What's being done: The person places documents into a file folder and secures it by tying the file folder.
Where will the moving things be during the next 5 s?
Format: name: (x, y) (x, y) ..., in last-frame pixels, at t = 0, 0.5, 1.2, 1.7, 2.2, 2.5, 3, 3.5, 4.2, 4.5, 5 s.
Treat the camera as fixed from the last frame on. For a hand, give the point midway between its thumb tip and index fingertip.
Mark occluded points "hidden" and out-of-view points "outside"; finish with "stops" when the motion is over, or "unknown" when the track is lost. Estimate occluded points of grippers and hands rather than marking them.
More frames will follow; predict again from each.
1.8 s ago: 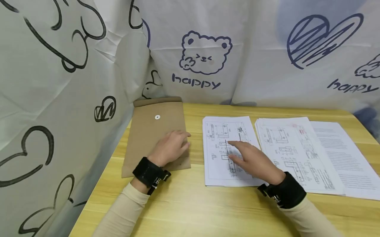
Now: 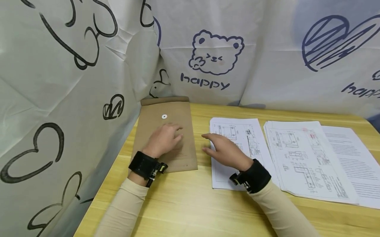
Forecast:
left hand: (181, 132) (176, 130) (169, 127) (163, 126) (157, 126) (155, 126) (149, 127) (146, 130) (143, 130) (142, 129) (137, 125)
right hand: (201, 142) (194, 141) (190, 141) (188, 141) (185, 142) unknown

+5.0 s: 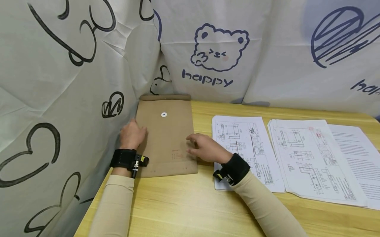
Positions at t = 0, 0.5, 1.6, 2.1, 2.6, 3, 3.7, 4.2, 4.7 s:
brown kraft file envelope: (164, 134) (163, 136) (166, 135) (168, 134) (169, 134) (172, 138) (174, 140) (178, 143) (179, 146)
left hand: (138, 124) (136, 125) (136, 115) (139, 113) (142, 111) (149, 112) (157, 111) (163, 111) (166, 113)
right hand: (185, 145) (185, 142) (186, 147) (190, 148) (198, 144) (211, 139) (230, 128) (235, 126) (236, 127)

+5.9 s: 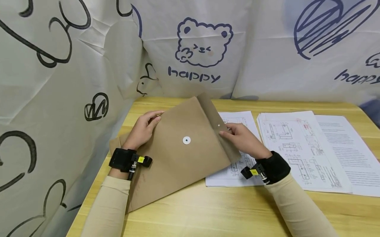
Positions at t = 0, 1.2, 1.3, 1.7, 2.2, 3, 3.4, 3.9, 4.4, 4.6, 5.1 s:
left hand: (160, 115) (170, 118) (172, 118) (192, 123) (209, 135) (210, 143) (210, 142) (206, 140) (199, 137) (197, 136) (189, 130)
right hand: (218, 133) (222, 143) (222, 143) (220, 142) stops

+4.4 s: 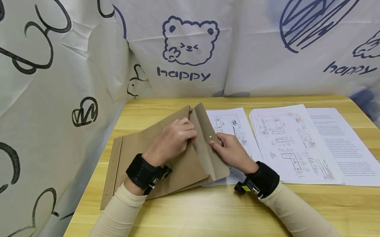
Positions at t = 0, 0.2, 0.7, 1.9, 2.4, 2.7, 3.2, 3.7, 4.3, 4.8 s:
brown kraft file envelope: (164, 153) (164, 153) (164, 152) (163, 150) (163, 150) (162, 150) (161, 152) (158, 152) (151, 156) (148, 160)
left hand: (189, 137) (187, 136) (178, 130) (167, 129) (166, 129) (168, 129) (174, 131) (179, 133) (180, 135) (181, 137)
right hand: (208, 141) (208, 142) (208, 142) (210, 141) (210, 142) (209, 142) (206, 143) (209, 143) (212, 140) (220, 138)

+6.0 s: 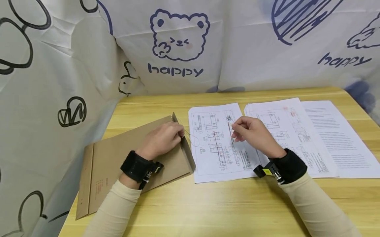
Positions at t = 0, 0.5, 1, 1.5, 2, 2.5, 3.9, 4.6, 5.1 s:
stack of technical drawings with red lines: (221, 140) (221, 140) (221, 140) (221, 140) (221, 140) (221, 140) (222, 137) (222, 134) (222, 131)
left hand: (179, 136) (194, 127) (199, 126) (200, 126) (198, 127) (199, 135) (193, 119) (193, 110) (194, 111)
right hand: (230, 128) (233, 130) (233, 130) (232, 130) (235, 131) (240, 125) (240, 125) (241, 122) (242, 120)

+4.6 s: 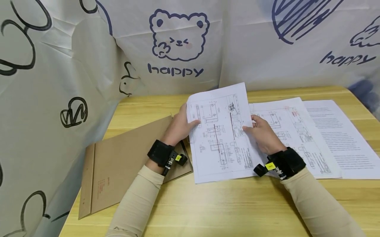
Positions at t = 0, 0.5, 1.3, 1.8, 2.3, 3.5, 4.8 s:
stack of technical drawings with red lines: (223, 134) (222, 131) (221, 129) (223, 126) (238, 111) (247, 98) (224, 104)
left hand: (193, 110) (194, 111) (196, 104) (196, 103) (203, 112) (210, 123) (185, 111)
right hand: (241, 122) (243, 120) (240, 118) (244, 111) (262, 103) (274, 102) (270, 102)

